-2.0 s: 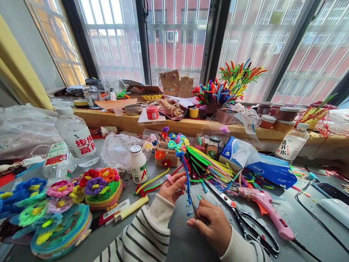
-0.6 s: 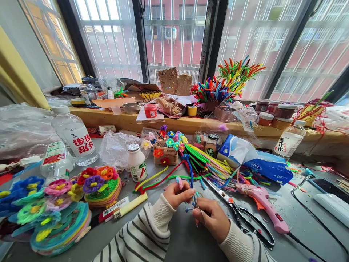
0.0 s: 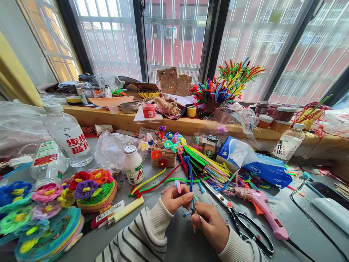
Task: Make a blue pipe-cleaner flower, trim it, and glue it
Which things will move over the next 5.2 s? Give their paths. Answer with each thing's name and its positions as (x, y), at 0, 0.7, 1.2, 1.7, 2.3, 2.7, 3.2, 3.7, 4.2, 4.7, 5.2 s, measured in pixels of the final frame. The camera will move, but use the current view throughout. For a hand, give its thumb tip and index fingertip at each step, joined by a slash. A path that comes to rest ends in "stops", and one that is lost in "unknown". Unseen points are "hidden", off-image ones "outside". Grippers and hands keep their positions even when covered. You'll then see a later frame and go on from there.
left hand: (195, 195)/(188, 201) (196, 200)/(187, 204) (195, 198)/(187, 202) (195, 203)/(188, 208) (195, 201)/(186, 205) (196, 203)/(188, 207) (195, 200)/(187, 205) (196, 206)/(188, 210) (192, 202)/(184, 207) (194, 206)/(185, 209) (195, 204)/(188, 209)
right hand: (193, 216)/(196, 232) (196, 220)/(198, 233) (191, 217)/(203, 233) (200, 224)/(193, 240) (198, 224)/(192, 241) (198, 222)/(192, 240) (198, 223)/(192, 240) (196, 221)/(197, 235) (194, 224)/(201, 235) (198, 225)/(198, 238) (194, 222)/(198, 236)

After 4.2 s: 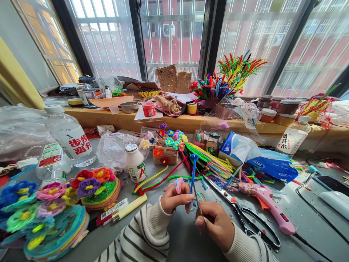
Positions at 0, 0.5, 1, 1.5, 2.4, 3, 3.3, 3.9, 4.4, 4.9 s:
right hand: (196, 219)/(204, 230) (200, 220)/(202, 233) (197, 217)/(201, 231) (195, 216)/(201, 230) (197, 222)/(199, 236) (192, 218)/(206, 232) (193, 220)/(204, 233) (198, 218)/(198, 235) (196, 218)/(200, 231) (200, 220)/(197, 236)

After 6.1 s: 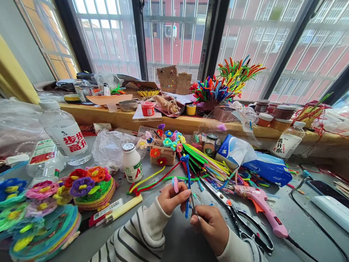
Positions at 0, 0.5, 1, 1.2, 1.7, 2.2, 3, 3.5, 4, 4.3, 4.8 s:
blue pipe-cleaner flower: (189, 184) (190, 187) (190, 190) (189, 189) (188, 193) (188, 194) (191, 196) (187, 192) (180, 183) (180, 184) (182, 187)
small metal scissors: (194, 210) (195, 211) (195, 211) (195, 210) (194, 212) (194, 213) (196, 212) (194, 210) (206, 187) (239, 173) (196, 188)
left hand: (192, 192)/(187, 201) (192, 194)/(187, 203) (194, 197)/(188, 206) (192, 195)/(187, 205) (192, 195)/(185, 205) (192, 198)/(185, 207) (194, 201)/(186, 209) (192, 200)/(186, 209) (184, 185)/(178, 196) (184, 187)/(178, 196) (187, 189)/(178, 198)
right hand: (192, 217)/(200, 231) (192, 217)/(199, 234) (194, 218)/(198, 235) (192, 217)/(200, 235) (193, 220)/(200, 238) (194, 220)/(197, 241) (197, 218)/(197, 239) (189, 216)/(202, 231) (207, 191)/(204, 210) (263, 164)/(243, 172) (198, 190)/(187, 206)

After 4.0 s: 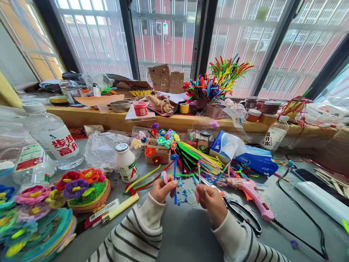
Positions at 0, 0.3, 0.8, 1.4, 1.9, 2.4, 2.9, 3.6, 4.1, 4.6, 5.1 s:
blue pipe-cleaner flower: (175, 179) (175, 181) (177, 183) (187, 185) (181, 178) (183, 184) (185, 182) (182, 183) stops
small metal scissors: (200, 181) (229, 166) (190, 183) (208, 171) (187, 193) (187, 197) (189, 194) (188, 196) stops
left hand: (178, 181)/(173, 192) (179, 182)/(173, 192) (181, 184)/(173, 193) (190, 191)/(188, 198) (185, 181)/(185, 189) (186, 187)/(185, 197) (186, 187)/(185, 196) (185, 184)/(183, 192) stops
right hand: (200, 184)/(199, 202) (249, 156)/(232, 164) (191, 184)/(182, 201) (201, 170)/(197, 175) (188, 198)/(184, 214) (182, 199)/(188, 215) (185, 199)/(188, 215) (179, 201)/(196, 209) (180, 201)/(193, 212) (183, 205)/(189, 220) (181, 202)/(196, 213)

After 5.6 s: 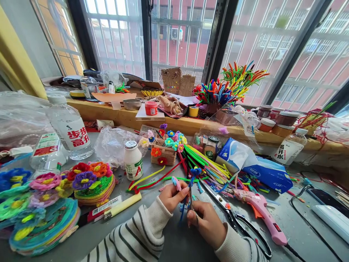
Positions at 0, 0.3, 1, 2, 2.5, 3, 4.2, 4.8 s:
right hand: (189, 212)/(189, 227) (186, 210)/(194, 224) (190, 209)/(195, 228) (187, 208)/(198, 224) (188, 208)/(198, 223) (188, 206)/(197, 222) (190, 211)/(190, 229) (188, 210)/(194, 226)

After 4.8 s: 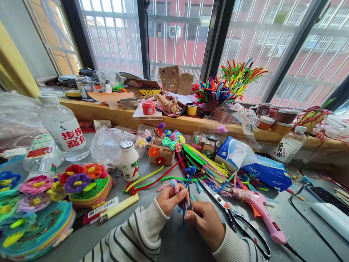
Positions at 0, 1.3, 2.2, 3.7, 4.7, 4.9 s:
blue pipe-cleaner flower: (186, 191) (190, 204) (191, 203) (188, 198) (181, 193) (180, 193)
small metal scissors: (191, 206) (212, 185) (218, 184) (214, 193) (197, 194) (193, 196)
left hand: (189, 191)/(188, 202) (195, 200)/(192, 210) (196, 206)/(195, 207) (194, 201)/(191, 202) (181, 183)/(183, 185) (181, 182)/(180, 183)
right hand: (186, 212)/(191, 227) (199, 190)/(194, 192) (205, 187)/(203, 178) (199, 195)/(195, 191) (187, 200)/(184, 199) (181, 205)/(181, 209)

